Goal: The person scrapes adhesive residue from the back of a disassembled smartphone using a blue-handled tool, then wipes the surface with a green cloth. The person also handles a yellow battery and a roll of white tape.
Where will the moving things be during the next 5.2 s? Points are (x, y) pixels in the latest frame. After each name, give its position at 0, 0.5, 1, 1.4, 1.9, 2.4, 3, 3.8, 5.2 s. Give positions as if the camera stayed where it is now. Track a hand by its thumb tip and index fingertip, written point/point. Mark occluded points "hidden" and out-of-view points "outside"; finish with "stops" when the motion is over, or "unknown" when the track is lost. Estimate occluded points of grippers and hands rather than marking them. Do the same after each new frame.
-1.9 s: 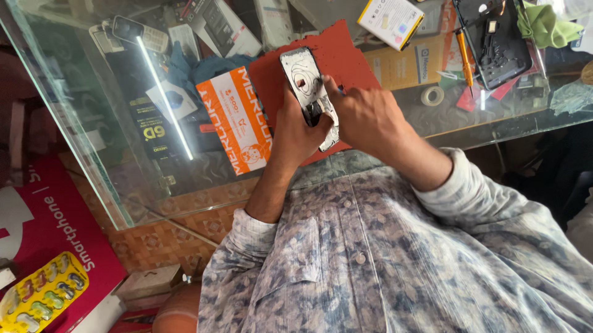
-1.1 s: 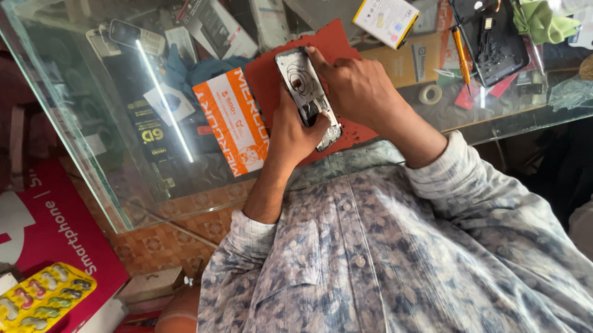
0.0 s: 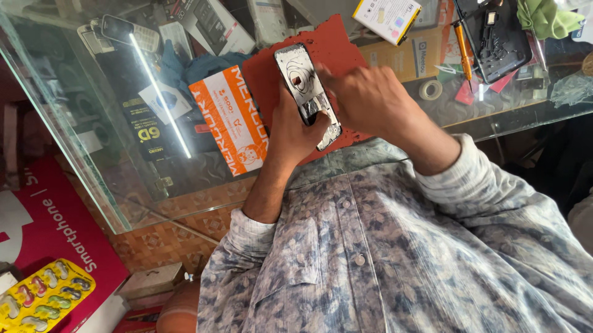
disassembled smartphone frame: (307, 94) (304, 91) (305, 89) (304, 82) (297, 81) (295, 90) (298, 63) stops
blue-handled scraping tool: (332, 82) (348, 114) (346, 105) (374, 135) (361, 122) (359, 118) (351, 99) (347, 99) (347, 95)
left hand: (323, 110)/(304, 73) (321, 110)/(300, 76) (321, 108)/(297, 69) (321, 109)/(294, 75) (318, 104)/(290, 76) (319, 108)/(281, 85) (318, 92)/(287, 58) (319, 85)/(298, 52) (316, 86)/(291, 48)
right hand: (336, 93)/(324, 63) (354, 131)/(335, 94) (354, 126)/(337, 88) (378, 153)/(360, 116) (367, 139)/(348, 102) (361, 138)/(350, 101) (357, 121)/(341, 83) (357, 119)/(340, 78) (353, 110)/(337, 74)

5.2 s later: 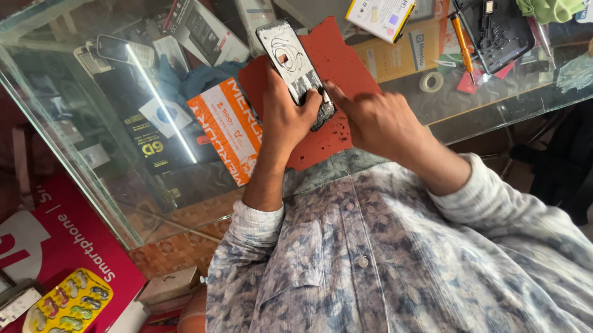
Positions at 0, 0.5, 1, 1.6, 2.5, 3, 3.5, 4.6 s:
disassembled smartphone frame: (296, 73) (296, 74) (296, 90) (299, 98) (296, 89) (295, 94) (305, 103) (306, 109)
blue-handled scraping tool: (344, 98) (358, 122) (362, 137) (365, 135) (382, 120) (369, 144) (351, 120) (343, 85)
left hand: (312, 91)/(285, 56) (314, 91)/(293, 57) (320, 109)/(289, 87) (319, 114)/(295, 89) (319, 109)/(291, 84) (314, 113)/(287, 82) (323, 122)/(299, 96) (318, 132)/(295, 99)
right hand: (351, 113)/(332, 79) (370, 132)/(343, 106) (368, 148)/(347, 117) (373, 150)/(349, 117) (386, 139)/(368, 105) (378, 151)/(350, 125) (356, 135)/(335, 103) (345, 99)/(321, 71)

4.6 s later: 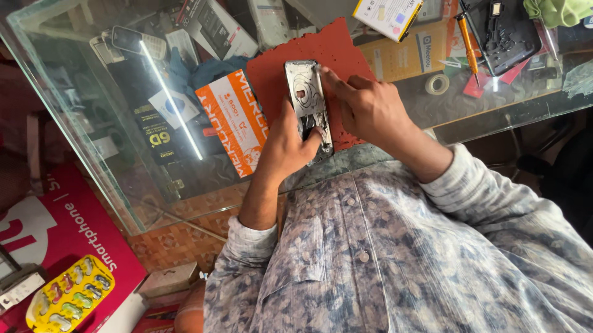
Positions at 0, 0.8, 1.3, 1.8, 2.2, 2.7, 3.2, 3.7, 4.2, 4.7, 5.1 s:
disassembled smartphone frame: (308, 105) (297, 109) (306, 103) (308, 111) (300, 88) (285, 84) (299, 98) (304, 104) (293, 100) (299, 99) (301, 103)
blue-handled scraping tool: (344, 82) (332, 76) (333, 73) (353, 67) (359, 81) (362, 73) (361, 81) (354, 103) (349, 94) (351, 88) (364, 90)
left hand: (319, 129)/(297, 96) (305, 128)/(294, 92) (319, 125)/(296, 95) (319, 136)/(298, 107) (304, 124)/(281, 89) (264, 115)/(258, 102) (296, 116)/(281, 111) (303, 124)/(289, 128) (293, 119)/(277, 119) (298, 121)/(281, 123) (299, 128)/(283, 128)
right hand: (345, 96)/(323, 68) (339, 90)/(312, 60) (338, 90)/(320, 59) (357, 88)/(334, 56) (357, 83)/(338, 57) (361, 79)/(348, 55) (360, 86)/(345, 61) (358, 114)/(343, 86) (356, 113)/(336, 78) (355, 109)/(340, 77) (369, 97)/(351, 73)

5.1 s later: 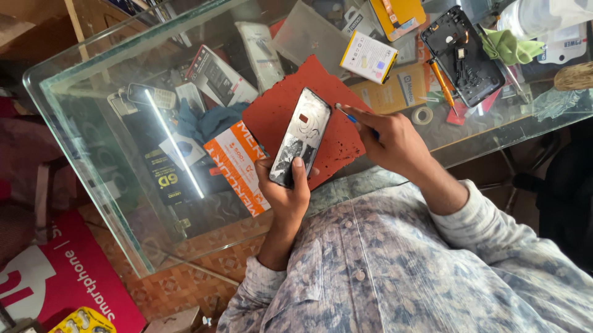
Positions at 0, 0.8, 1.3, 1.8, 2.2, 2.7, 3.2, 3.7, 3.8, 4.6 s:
disassembled smartphone frame: (300, 137) (311, 134) (308, 133) (312, 133) (306, 133) (309, 136) (303, 134) (305, 135) (306, 135) (312, 135)
blue-handled scraping tool: (357, 122) (363, 114) (356, 112) (360, 121) (363, 120) (357, 101) (369, 124) (356, 148) (361, 126) (355, 160)
left hand: (300, 159)/(284, 161) (309, 156)/(293, 152) (308, 154)/(291, 147) (311, 155)/(297, 153) (306, 153)/(291, 152) (306, 156)/(290, 148) (299, 152)/(283, 146) (305, 153)/(288, 152) (305, 153)/(289, 153) (311, 155)/(292, 161)
right hand: (362, 128)/(343, 109) (370, 124)/(352, 98) (362, 128)/(341, 99) (364, 140)/(348, 108) (368, 130)/(352, 102) (362, 115)/(343, 88) (375, 137)/(349, 115) (364, 150)/(345, 125) (364, 143)/(348, 115) (359, 161)/(340, 139)

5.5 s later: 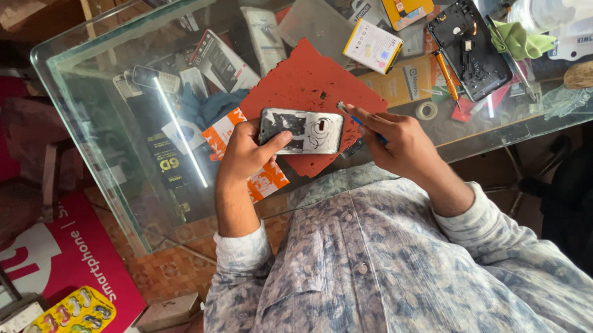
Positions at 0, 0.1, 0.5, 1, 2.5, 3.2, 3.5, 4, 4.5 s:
blue-handled scraping tool: (365, 127) (356, 125) (356, 126) (317, 102) (322, 100) (323, 102) (327, 113) (319, 101) (338, 132)
left hand: (288, 135)/(286, 134) (285, 126)/(279, 118) (287, 105)/(283, 114) (292, 104)/(287, 97) (293, 105)/(290, 102) stops
right hand: (366, 131)/(346, 104) (358, 130)/(340, 102) (357, 131)/(334, 111) (319, 117)/(299, 91) (326, 111)/(304, 88) (323, 109)/(311, 90) (331, 123)/(312, 94) (328, 115)/(309, 86) (344, 146)/(324, 119)

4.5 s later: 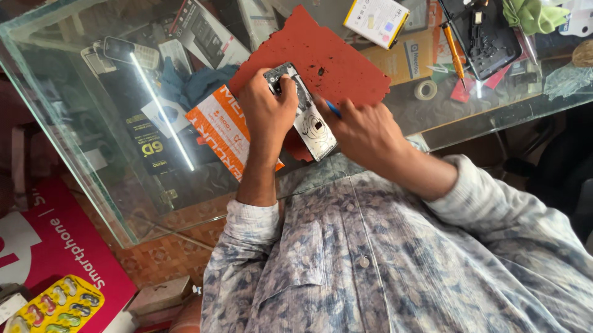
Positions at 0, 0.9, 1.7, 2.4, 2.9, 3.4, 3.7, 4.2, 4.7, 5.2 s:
blue-handled scraping tool: (335, 110) (352, 142) (325, 95) (310, 75) (319, 82) (402, 107) (397, 87) (397, 87) (397, 87) hidden
right hand: (341, 126)/(320, 96) (359, 155)/(338, 124) (331, 109)/(310, 80) (318, 94)/(297, 59) (328, 96)/(312, 64) (409, 128)/(400, 86) (427, 85)/(424, 65) (436, 63)/(449, 63) (429, 72)/(445, 70) (344, 66)/(347, 58)

